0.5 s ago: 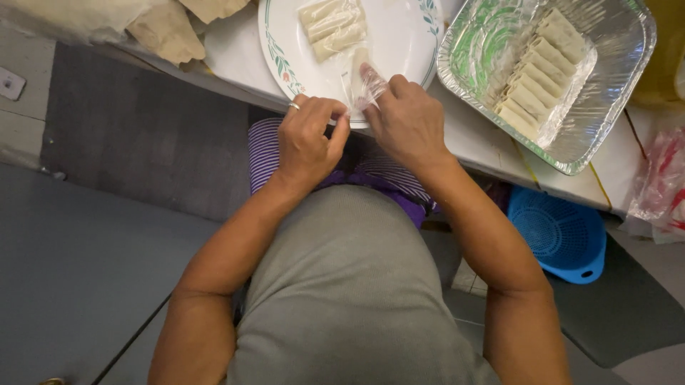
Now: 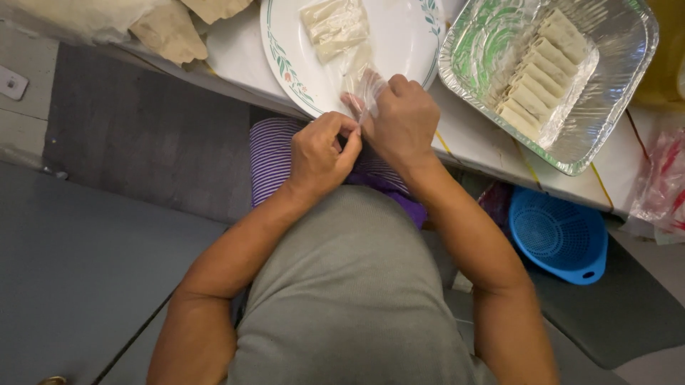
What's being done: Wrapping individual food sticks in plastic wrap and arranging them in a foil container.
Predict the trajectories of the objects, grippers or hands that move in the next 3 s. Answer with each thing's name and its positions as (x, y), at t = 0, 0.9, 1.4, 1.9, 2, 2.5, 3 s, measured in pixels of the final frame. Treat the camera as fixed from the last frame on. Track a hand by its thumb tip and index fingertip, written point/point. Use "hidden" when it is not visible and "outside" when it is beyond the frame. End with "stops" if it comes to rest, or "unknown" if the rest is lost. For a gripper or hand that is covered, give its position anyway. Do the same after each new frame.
pale rolled food stick: (358, 71) (356, 67) (345, 59) stops
right hand: (354, 96)/(379, 89) (351, 96)/(383, 42) (343, 68)/(360, 40) (340, 71)/(358, 35) (334, 67)/(357, 34) (335, 70)/(371, 17) (360, 57)/(368, 11)

